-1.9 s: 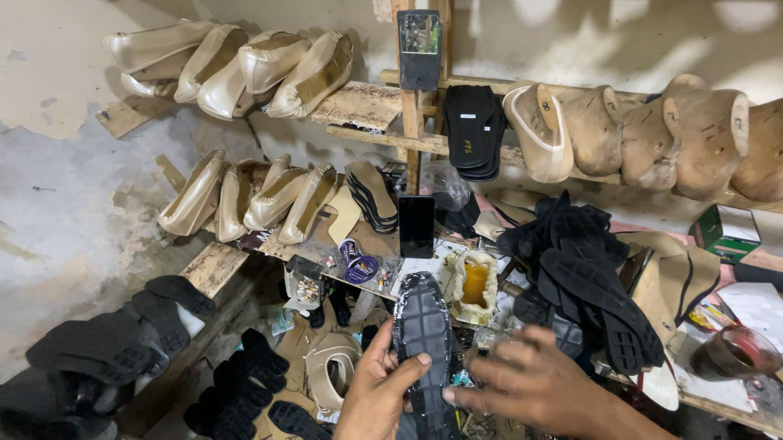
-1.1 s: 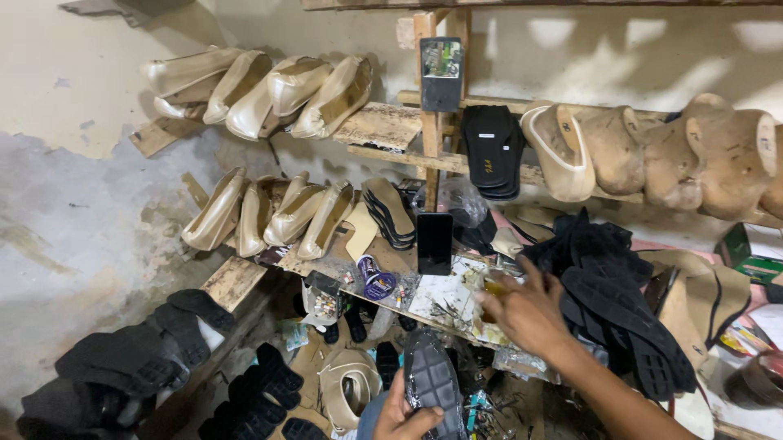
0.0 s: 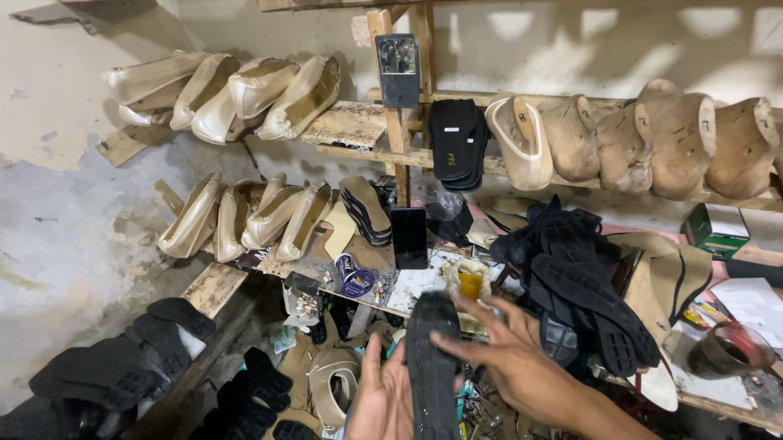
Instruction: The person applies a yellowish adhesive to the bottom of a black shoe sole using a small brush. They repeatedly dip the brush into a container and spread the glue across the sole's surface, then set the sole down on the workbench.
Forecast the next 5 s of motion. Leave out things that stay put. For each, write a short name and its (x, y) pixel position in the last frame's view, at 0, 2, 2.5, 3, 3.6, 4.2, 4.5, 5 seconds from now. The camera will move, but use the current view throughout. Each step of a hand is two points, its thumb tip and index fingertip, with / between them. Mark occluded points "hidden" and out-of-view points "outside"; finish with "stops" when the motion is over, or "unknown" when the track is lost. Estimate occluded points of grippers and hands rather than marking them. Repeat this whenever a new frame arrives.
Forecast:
black rubber shoe sole: (433, 367) (232, 332) (202, 292) stops
black rubber shoe sole: (596, 312) hidden hidden hidden (595, 279) (487, 320) (407, 343) (383, 349)
left hand: (377, 342)/(431, 334) (173, 303)/(180, 321) (225, 334)/(227, 328) (307, 380)/(310, 374) (489, 367)/(490, 345) (501, 342)/(493, 315) (400, 349)/(403, 324) (373, 350)/(383, 328)

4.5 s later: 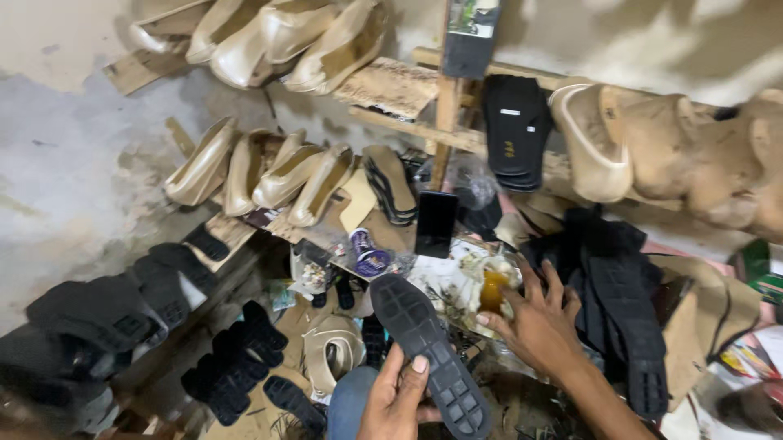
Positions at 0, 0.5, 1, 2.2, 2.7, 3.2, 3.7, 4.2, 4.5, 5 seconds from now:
black rubber shoe sole: (428, 354) (408, 362) (423, 395) (493, 392) (478, 373) (432, 344) (424, 348) (468, 372) (455, 381) (417, 376)
left hand: (418, 359)/(422, 327) (391, 360)/(402, 332) (417, 370)/(422, 357) (487, 388)/(491, 341) (477, 386)/(467, 331) (474, 369)/(408, 324) (463, 370)/(404, 334) (457, 367)/(408, 300) (461, 364)/(431, 324) (424, 410)/(414, 363)
right hand: (481, 320)/(502, 293) (471, 309)/(478, 302) (498, 326)/(497, 316) (532, 415)/(515, 386) (526, 403)/(513, 397) (517, 423)/(503, 418) (525, 419)/(512, 390) (540, 406)/(566, 360) (484, 411)/(510, 337) (471, 314)/(486, 322)

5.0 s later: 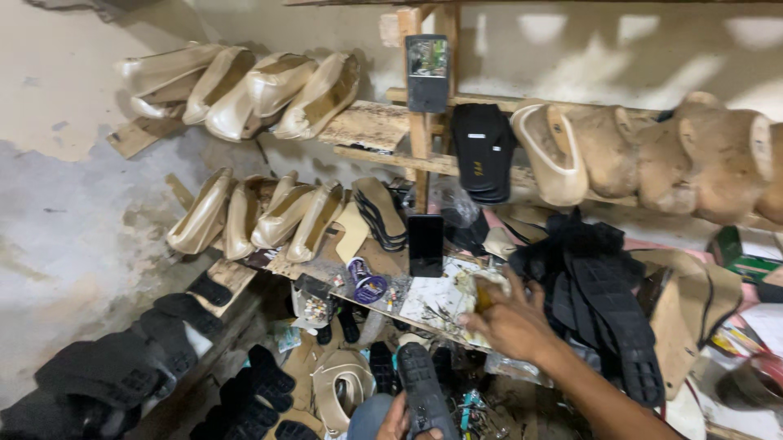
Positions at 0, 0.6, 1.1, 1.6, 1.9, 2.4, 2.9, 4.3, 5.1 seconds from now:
black rubber shoe sole: (425, 394) (465, 392) (475, 395) (420, 397) (398, 393) (431, 374) (474, 376) (434, 366) (411, 355)
left hand: (434, 426)/(420, 381) (454, 434)/(458, 377) (461, 431)/(471, 374) (419, 420)/(405, 376) (407, 418)/(385, 373) (435, 414)/(425, 361) (473, 425)/(471, 361) (450, 387)/(425, 329) (439, 368)/(378, 329)
right hand: (464, 322)/(481, 330) (531, 389)/(501, 373) (538, 382)/(491, 350) (475, 337)/(489, 312) (472, 304)/(475, 303) (489, 322)/(476, 335) (514, 374)/(484, 348) (509, 407)/(480, 384) (498, 414)/(487, 391)

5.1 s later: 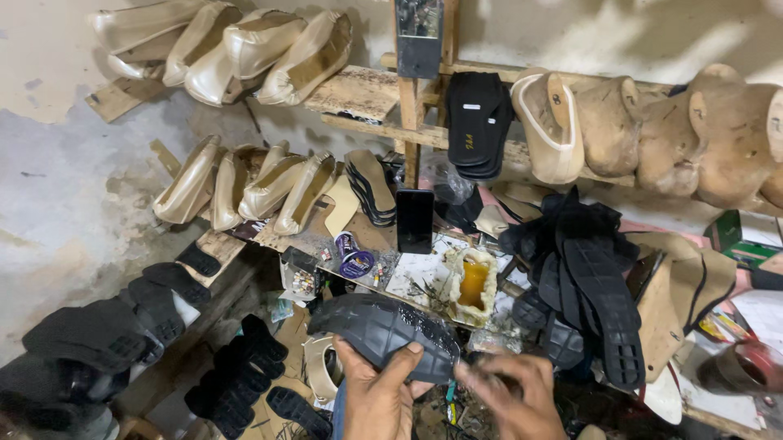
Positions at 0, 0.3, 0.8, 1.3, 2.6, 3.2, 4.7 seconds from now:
black rubber shoe sole: (385, 334) (390, 333) (416, 401) (399, 408) (377, 372) (323, 366) (355, 385)
left hand: (413, 348)/(354, 306) (414, 337)/(371, 299) (433, 346)/(423, 310) (411, 348)/(410, 315) (398, 366)/(383, 319) (369, 351)/(361, 312) (347, 337)/(402, 318)
right hand: (472, 395)/(462, 371) (449, 412)/(436, 395) (496, 357)/(459, 328) (470, 386)/(445, 377) (463, 315)/(469, 287) (480, 270)/(474, 306) (436, 406)/(376, 376)

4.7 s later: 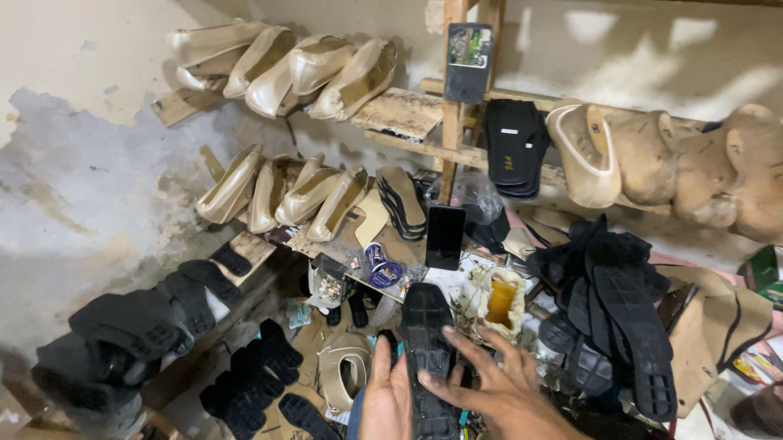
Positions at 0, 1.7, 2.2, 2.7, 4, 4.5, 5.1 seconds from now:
black rubber shoe sole: (431, 361) (276, 409) (290, 428) (220, 394) (233, 405) stops
black rubber shoe sole: (634, 336) hidden hidden hidden (490, 386) (415, 371) (425, 375)
left hand: (384, 338)/(437, 325) (251, 404)/(268, 395) (266, 428)/(272, 435) (206, 403)/(219, 397) (490, 400)/(474, 377) (407, 375)/(417, 353) (425, 379)/(424, 349)
right hand: (469, 413)/(414, 376) (458, 379)/(451, 350) unknown

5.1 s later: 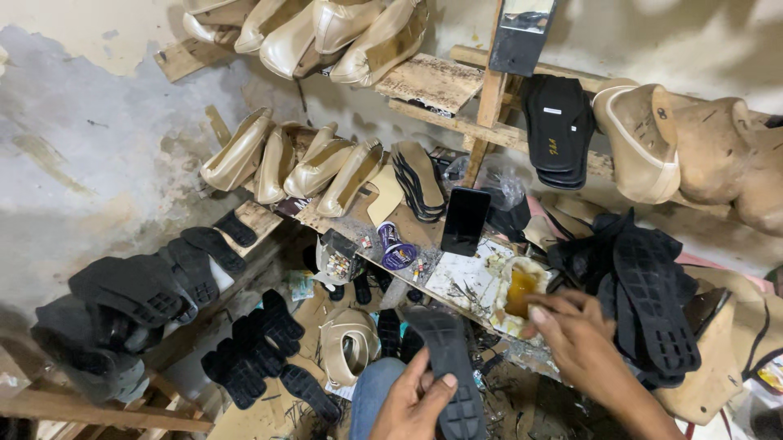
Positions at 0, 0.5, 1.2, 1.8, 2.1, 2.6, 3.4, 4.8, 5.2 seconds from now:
black rubber shoe sole: (448, 370) (482, 360) (494, 374) (448, 337) (443, 335) (487, 342) (457, 380) (494, 374) (494, 381)
left hand: (446, 373)/(443, 341) (475, 372)/(478, 342) (488, 374)/(491, 337) (490, 370)/(431, 322) (491, 365)/(422, 316) (475, 365)/(429, 300) (459, 409)/(457, 348) (484, 415)/(494, 359) (488, 414)/(494, 358)
right hand: (531, 321)/(524, 318) (546, 399)/(520, 374) (549, 397)/(518, 378) (558, 403)/(541, 390) (531, 416)/(527, 393) (573, 398)/(583, 361) (534, 380)/(492, 350) (558, 402)/(525, 384) (559, 399)/(521, 371)

